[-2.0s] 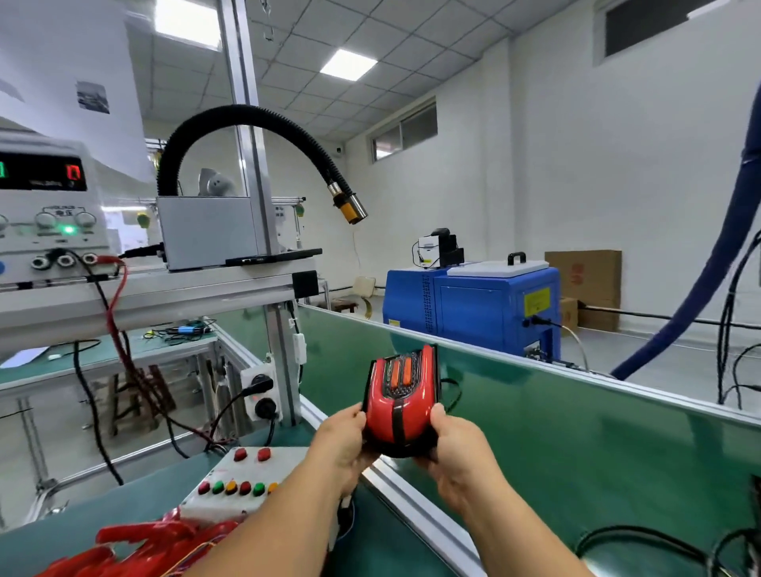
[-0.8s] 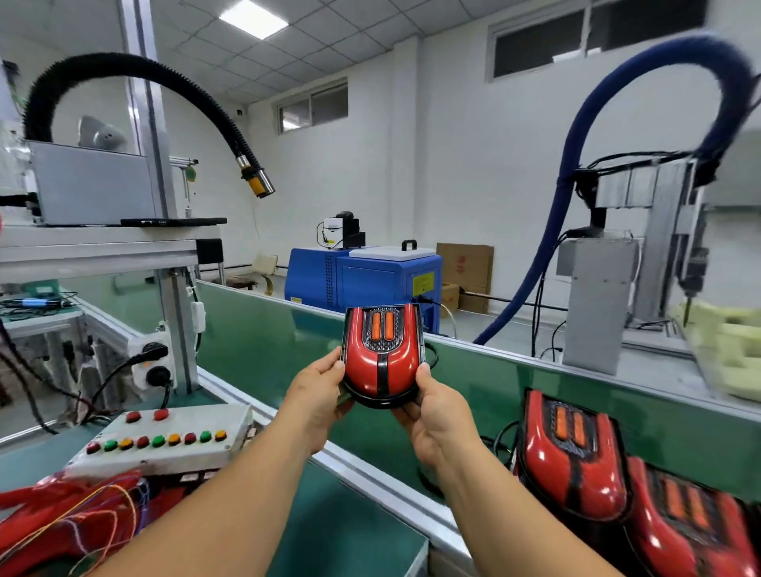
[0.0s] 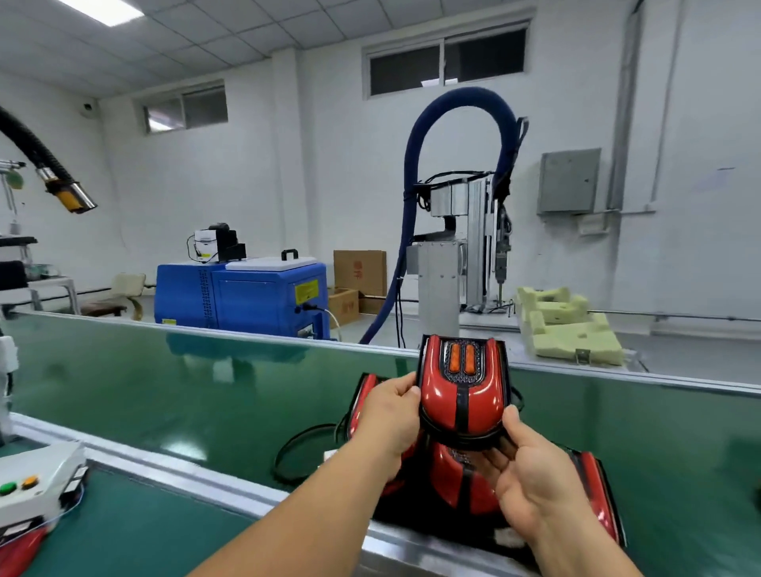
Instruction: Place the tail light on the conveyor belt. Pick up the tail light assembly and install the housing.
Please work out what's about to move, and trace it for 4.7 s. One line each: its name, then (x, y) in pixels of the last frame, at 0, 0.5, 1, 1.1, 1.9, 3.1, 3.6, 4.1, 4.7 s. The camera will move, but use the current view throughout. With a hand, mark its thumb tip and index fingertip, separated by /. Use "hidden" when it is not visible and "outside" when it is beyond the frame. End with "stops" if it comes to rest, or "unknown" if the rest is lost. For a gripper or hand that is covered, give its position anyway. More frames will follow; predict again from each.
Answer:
red and black tail light: (464, 388) (483, 429) (477, 432) (475, 431) (471, 427) hidden hidden hidden hidden
left hand: (413, 391)/(429, 376) (429, 417)/(433, 411) (423, 437)/(435, 426) (424, 443)/(433, 437) (413, 418)/(416, 412) unknown
right hand: (502, 405)/(478, 414) (516, 446)/(499, 455) (515, 439)/(512, 490) (516, 439)/(519, 490) (493, 411)/(492, 456) unknown

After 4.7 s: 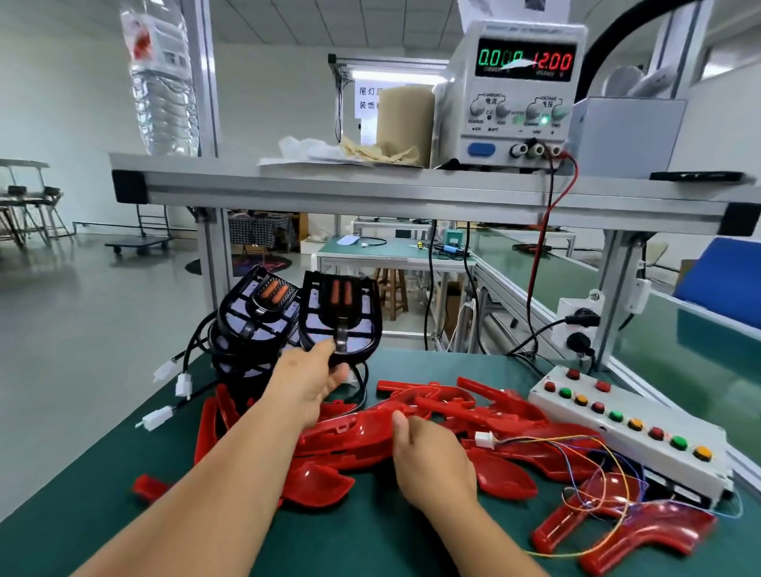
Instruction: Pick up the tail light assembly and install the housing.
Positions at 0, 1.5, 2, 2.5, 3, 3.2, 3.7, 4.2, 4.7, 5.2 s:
black tail light assembly with cable: (340, 314) (409, 495) (400, 494) (385, 492) (389, 491) (393, 492) (387, 480) (388, 478) (397, 457) (410, 422)
curved red plastic cover: (499, 473) hidden hidden (490, 472) (508, 404) (433, 481) (408, 518) (406, 514) (411, 496) (417, 467)
left hand: (333, 340)/(336, 346) (356, 420)/(395, 455) (341, 426)/(363, 409) (326, 427)/(351, 416) (328, 423)/(350, 411) (331, 422)/(355, 412) (328, 418)/(349, 409) (325, 411)/(346, 402) (352, 413)/(334, 361) (393, 469)/(372, 412)
right hand: (396, 403)/(402, 447) (470, 422)/(472, 468) (493, 450)/(487, 451) (502, 480)/(492, 469) (567, 392)/(550, 401) (488, 429)/(483, 458) (454, 459)/(470, 485) (443, 458)/(478, 465) (459, 447)/(437, 447) (467, 460)/(438, 428)

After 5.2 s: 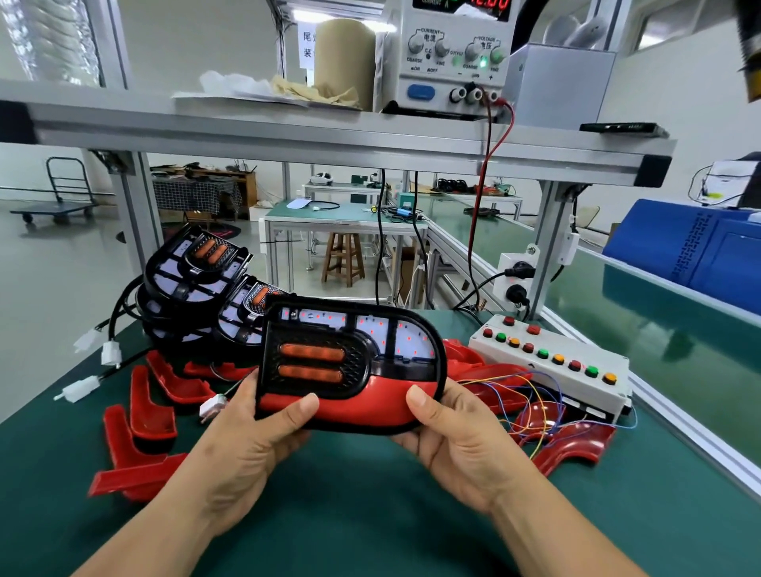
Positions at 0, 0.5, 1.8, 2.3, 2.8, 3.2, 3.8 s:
black tail light assembly with cable: (348, 365) (352, 367) (354, 364) (359, 366) (343, 392) (345, 397) (351, 415)
curved red plastic cover: (357, 408) (358, 409) (360, 405) (367, 403) (359, 426) (361, 432) (363, 454)
curved red plastic cover: (490, 385) (490, 385) (490, 385) (490, 385) (490, 385) (477, 381) (473, 388)
left hand: (330, 409)/(314, 362) (319, 415)/(310, 355) (322, 404)/(312, 354) (291, 390)/(313, 359) (296, 386)/(316, 372) (301, 386)/(317, 376) (312, 396)/(321, 380)
right hand: (400, 394)/(378, 371) (398, 388)/(384, 373) (411, 386)/(390, 373) (418, 382)/(392, 379) (484, 330)/(487, 370) (515, 397)/(506, 367) (502, 370)/(492, 376)

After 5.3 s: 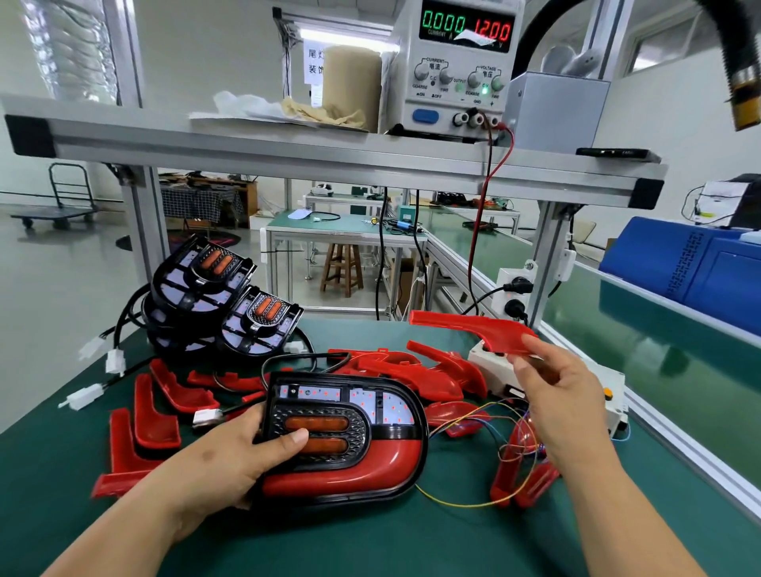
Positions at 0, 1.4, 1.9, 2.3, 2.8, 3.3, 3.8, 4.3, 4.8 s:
black tail light assembly with cable: (341, 439) (366, 442) (370, 444) (370, 444) (370, 444) (363, 441) (363, 442) (359, 433) (360, 431)
curved red plastic cover: (354, 477) (380, 476) (383, 476) (383, 476) (383, 476) (375, 475) stops
curved red plastic cover: (152, 419) (166, 413) (236, 337) (419, 387) (383, 389) (375, 401) (375, 403) (373, 393) (376, 392)
left hand: (307, 421)/(314, 396) (187, 449)/(189, 444) (245, 333)/(260, 330) (441, 354)/(436, 335) (322, 384)/(327, 382) (328, 391)/(337, 386) (324, 393)/(333, 385) (310, 383)/(307, 356) (314, 380)/(325, 366)
right hand: (514, 357)/(514, 337) (431, 402)/(428, 395) (435, 385)/(429, 371) (425, 388)/(415, 353) (427, 379)/(416, 390) (418, 396)/(416, 391) (415, 399)/(427, 404) (410, 408)/(408, 391) (414, 410)/(406, 384)

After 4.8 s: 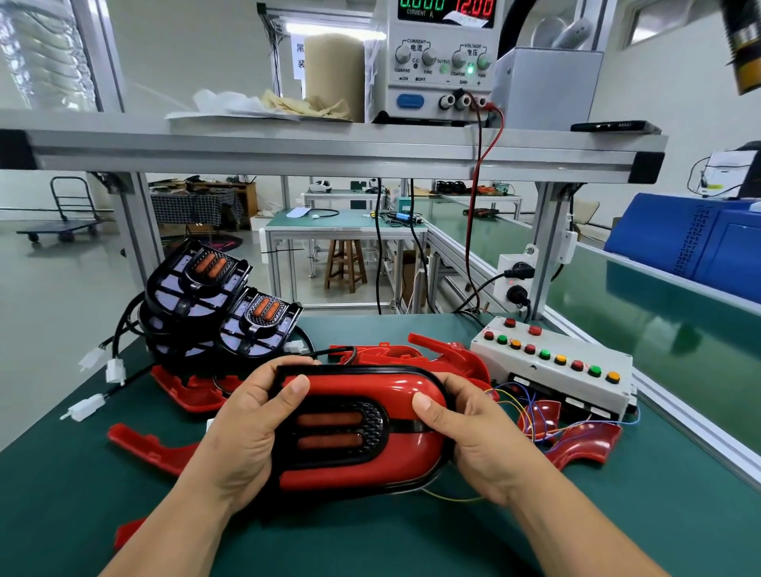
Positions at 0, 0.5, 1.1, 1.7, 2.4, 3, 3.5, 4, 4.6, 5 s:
black tail light assembly with cable: (357, 429) (359, 428) (359, 435) (358, 447) (362, 439) (366, 444) (363, 438) (363, 432) (360, 419) (342, 417)
curved red plastic cover: (371, 470) (373, 468) (373, 478) (373, 489) (376, 482) (382, 486) (378, 481) (378, 469) (377, 459) (355, 458)
curved red plastic cover: (371, 389) (373, 387) (373, 392) (376, 404) (377, 397) (379, 400) (374, 394) (370, 385) (370, 378) (354, 376)
left hand: (309, 380)/(320, 365) (306, 377)/(323, 363) (312, 379)/(324, 364) (350, 393)/(320, 379) (336, 378)/(320, 372) (319, 385)/(330, 377) (318, 380)/(326, 372) (308, 373)/(332, 368) (300, 360)/(332, 368) (280, 354)/(318, 366)
right hand: (412, 404)/(405, 378) (414, 402)/(405, 377) (406, 398)/(397, 381) (405, 405)/(397, 396) (409, 391)/(401, 388) (406, 420)/(408, 387) (398, 412)/(403, 384) (422, 386)/(399, 387) (423, 384)/(402, 375) (459, 347)/(403, 367)

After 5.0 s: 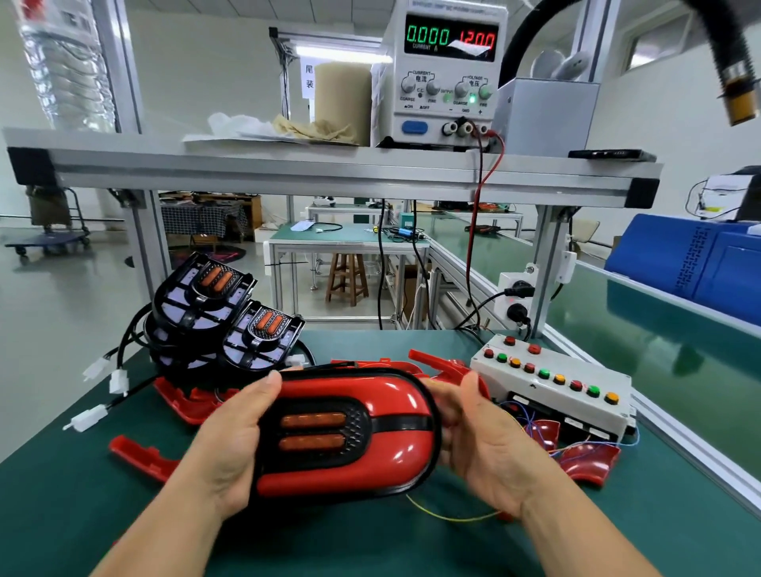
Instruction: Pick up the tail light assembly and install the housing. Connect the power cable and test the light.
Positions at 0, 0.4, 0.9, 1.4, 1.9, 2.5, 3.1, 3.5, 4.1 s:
black tail light assembly with cable: (342, 433) (258, 394) (351, 486) (351, 501) stops
curved red plastic cover: (354, 475) (273, 418) (355, 534) (356, 542) stops
curved red plastic cover: (354, 391) (251, 347) (371, 439) (372, 453) stops
white connector with coloured wires: hidden (410, 454) (410, 438) (410, 423) (409, 425) (412, 413) (417, 390) (420, 386) (410, 400)
left hand: (283, 369)/(319, 381) (187, 359)/(231, 365) (305, 416)/(329, 423) (231, 411)/(238, 415) (230, 422)/(213, 442) (199, 361)/(179, 350) (371, 351)/(365, 346) (389, 386)/(401, 369) (400, 400)/(406, 380)
right hand: (458, 366)/(403, 384) (433, 420)/(424, 425) (430, 438)/(424, 431) (412, 432)/(416, 431) (410, 436)/(416, 436) (416, 424)/(415, 421) (421, 404)/(421, 403) (423, 397)/(423, 392) (414, 409)/(413, 395)

